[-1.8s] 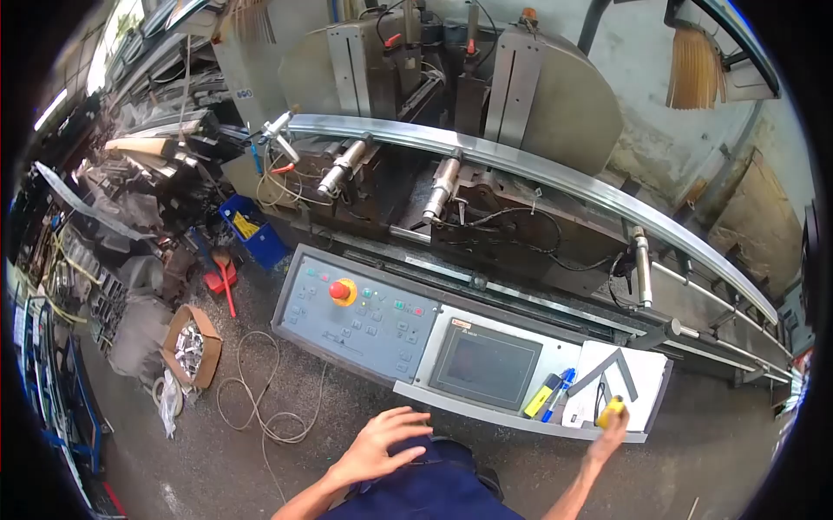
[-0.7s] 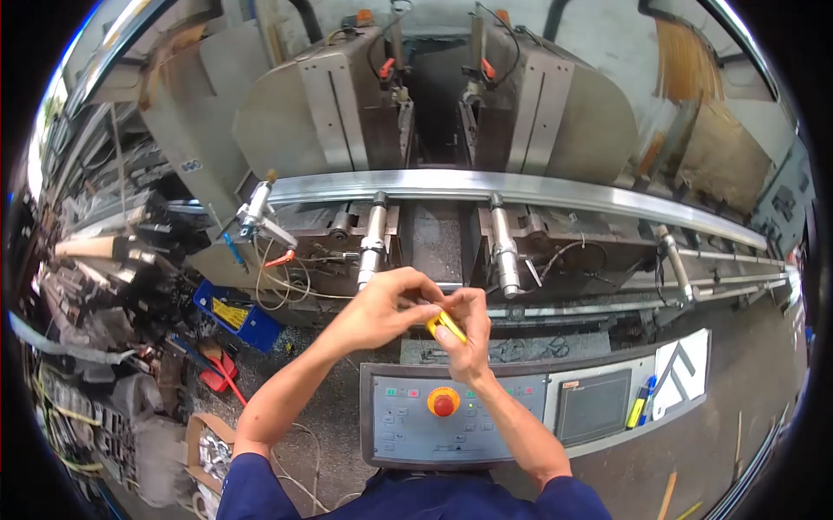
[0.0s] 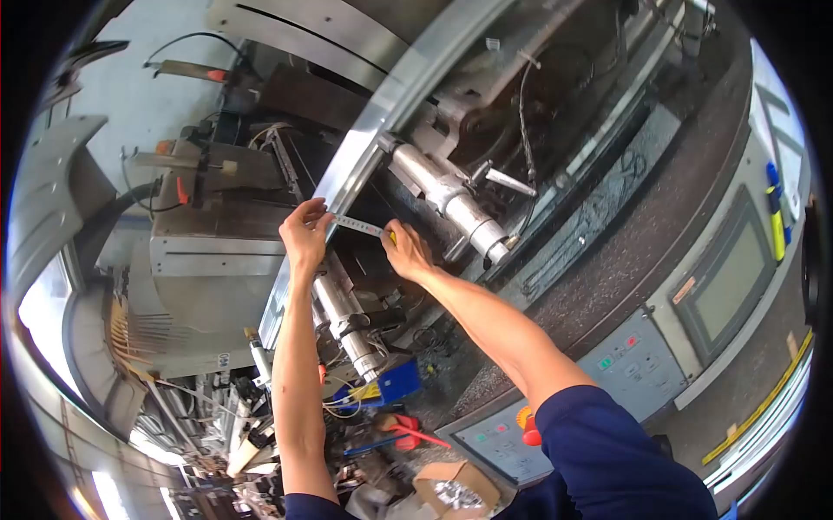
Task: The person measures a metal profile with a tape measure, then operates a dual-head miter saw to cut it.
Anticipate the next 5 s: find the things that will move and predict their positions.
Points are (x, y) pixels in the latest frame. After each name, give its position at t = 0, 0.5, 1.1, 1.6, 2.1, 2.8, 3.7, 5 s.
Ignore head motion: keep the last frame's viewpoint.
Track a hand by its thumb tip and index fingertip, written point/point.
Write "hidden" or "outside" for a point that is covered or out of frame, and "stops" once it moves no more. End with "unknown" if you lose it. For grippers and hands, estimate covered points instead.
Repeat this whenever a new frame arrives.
yellow tape measure: (391, 237) (384, 227) (387, 235) (346, 221) (305, 209) (311, 212) (399, 505) (463, 470)
long aluminium profile: (442, 45) (442, 45) (442, 45) (442, 45) (400, 91) (370, 126) (248, 397) (371, 112)
left hand: (329, 214)/(322, 199) (331, 216)/(324, 210) (328, 215)/(318, 205) (383, 459)/(377, 453) (467, 494)/(450, 488) (468, 475)/(442, 472) (387, 505)/(389, 496) (469, 456)/(456, 463)
right hand: (383, 234)/(389, 229) (375, 224)/(380, 222) (380, 231)/(385, 231) (283, 232)/(289, 219) (302, 216)/(305, 204) (305, 217)/(304, 208) (306, 444)/(301, 427) (345, 216)/(295, 197)

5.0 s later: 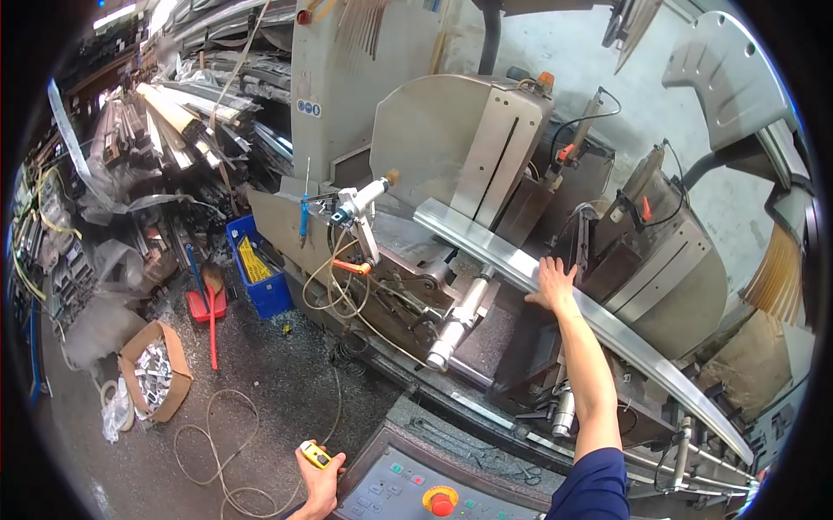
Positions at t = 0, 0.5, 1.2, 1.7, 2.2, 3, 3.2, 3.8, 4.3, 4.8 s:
yellow tape measure: (315, 455) (318, 453) (312, 454) (314, 455) (319, 456) (315, 455) (319, 455) (344, 455) (348, 460) (317, 476)
long aluminium profile: (605, 325) (618, 332) (619, 333) (621, 336) (619, 335) (621, 338) (619, 334) (580, 309) (582, 312) (627, 341)
left hand: (341, 457)/(315, 443) (345, 456)/(319, 441) (337, 453)/(313, 442) (340, 455)/(316, 441) (344, 457)/(321, 443) (337, 455)/(316, 440) (343, 456)/(317, 440) (371, 468)/(345, 442) (371, 482)/(347, 444) (360, 492)/(313, 463)
right hand: (529, 300)/(545, 258) (540, 302)/(562, 273) (548, 305)/(568, 275) (548, 310)/(571, 278) (548, 308)/(572, 277) (550, 311)/(567, 290) stops

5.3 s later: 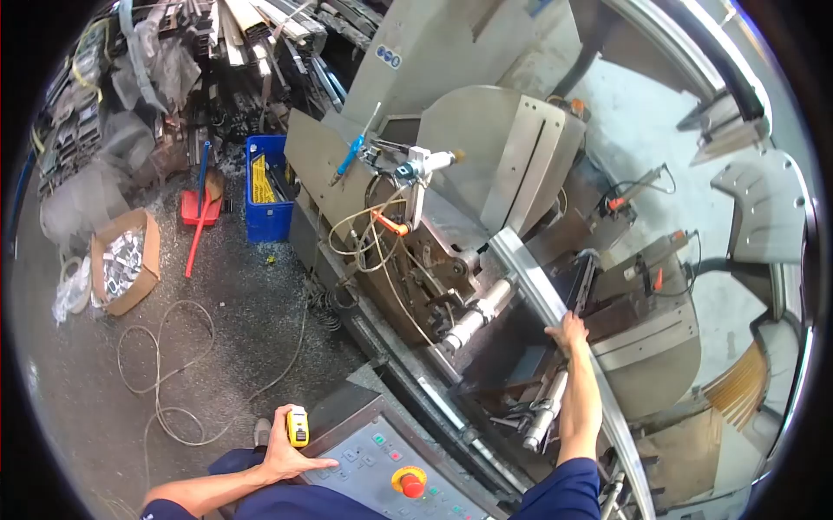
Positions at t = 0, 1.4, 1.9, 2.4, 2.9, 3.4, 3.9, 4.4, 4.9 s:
long aluminium profile: (607, 396) (523, 262) (564, 330) (566, 336) (564, 332) (604, 396) stops
right hand: (546, 334)/(570, 311) (547, 311)/(564, 297) (550, 317)/(562, 310) (551, 317)/(565, 312) (543, 316)/(559, 309) stops

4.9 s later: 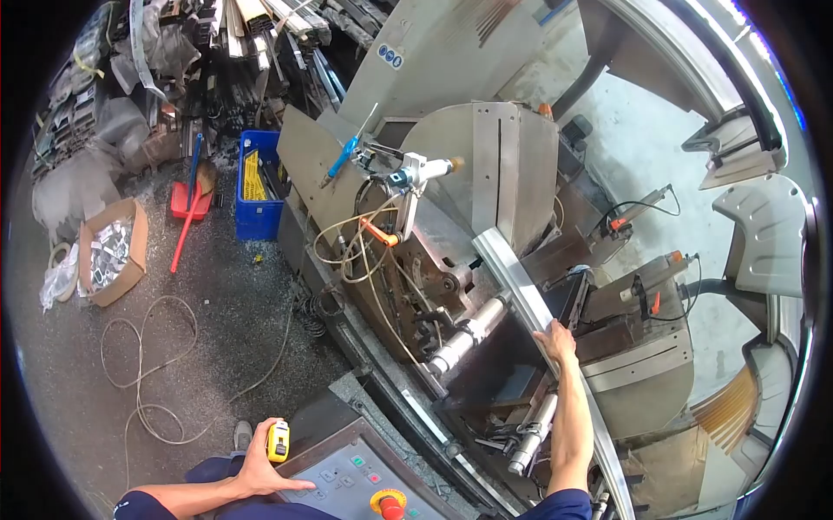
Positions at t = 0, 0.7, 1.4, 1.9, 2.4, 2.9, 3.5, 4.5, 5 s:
yellow tape measure: (277, 441) (278, 441) (280, 442) (279, 442) (280, 442) (279, 441) (275, 443) (271, 461) (270, 456)
long aluminium profile: (595, 416) (590, 404) (590, 407) (593, 409) (593, 409) (592, 411) (592, 409) (558, 366) (558, 369)
left hand: (313, 488)/(279, 421) (313, 489)/(279, 420) (314, 490)/(280, 420) (314, 490)/(282, 421) (314, 490)/(281, 421) (314, 489)/(281, 420) (307, 475)/(274, 422) (299, 475)/(277, 460) (300, 473)/(274, 448)

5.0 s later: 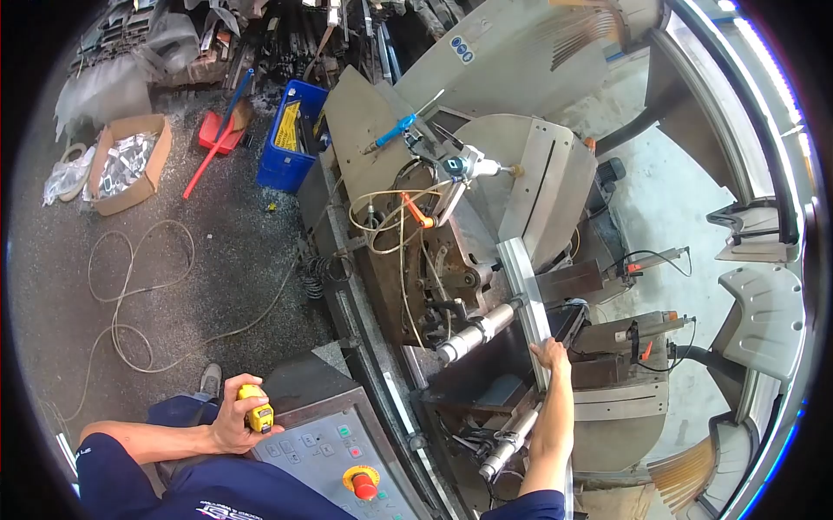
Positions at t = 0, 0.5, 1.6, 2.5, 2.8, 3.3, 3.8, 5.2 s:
yellow tape measure: (256, 408) (256, 407) (257, 406) (257, 406) (257, 408) (259, 410) (258, 414) (423, 454)
long aluminium profile: (544, 387) (543, 385) (543, 386) (543, 385) (543, 386) (561, 422) stops
left hand: (282, 432)/(266, 401) (282, 434)/(266, 397) (282, 433)/(266, 395) (282, 433)/(266, 395) (282, 435)/(266, 397) (283, 434)/(266, 396) (285, 438)/(268, 403) outside
right hand: (528, 345)/(550, 344) (528, 344)/(549, 344) (528, 345)/(551, 342) (528, 345)/(550, 343) (528, 345)/(552, 339) (528, 347)/(553, 344) (483, 375)/(487, 368) (463, 461)/(420, 429)

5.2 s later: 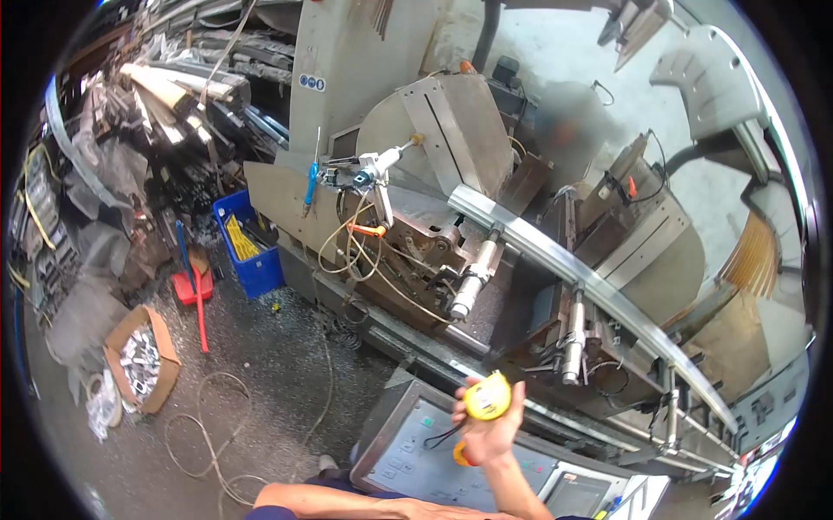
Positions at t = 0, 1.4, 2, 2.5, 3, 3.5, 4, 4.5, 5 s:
yellow tape measure: (487, 398) (319, 458) stops
left hand: outside (519, 505)/(512, 494) (515, 500)/(512, 489) stops
right hand: (523, 383)/(471, 381) (311, 470)/(325, 443) (314, 465)/(323, 442) stops

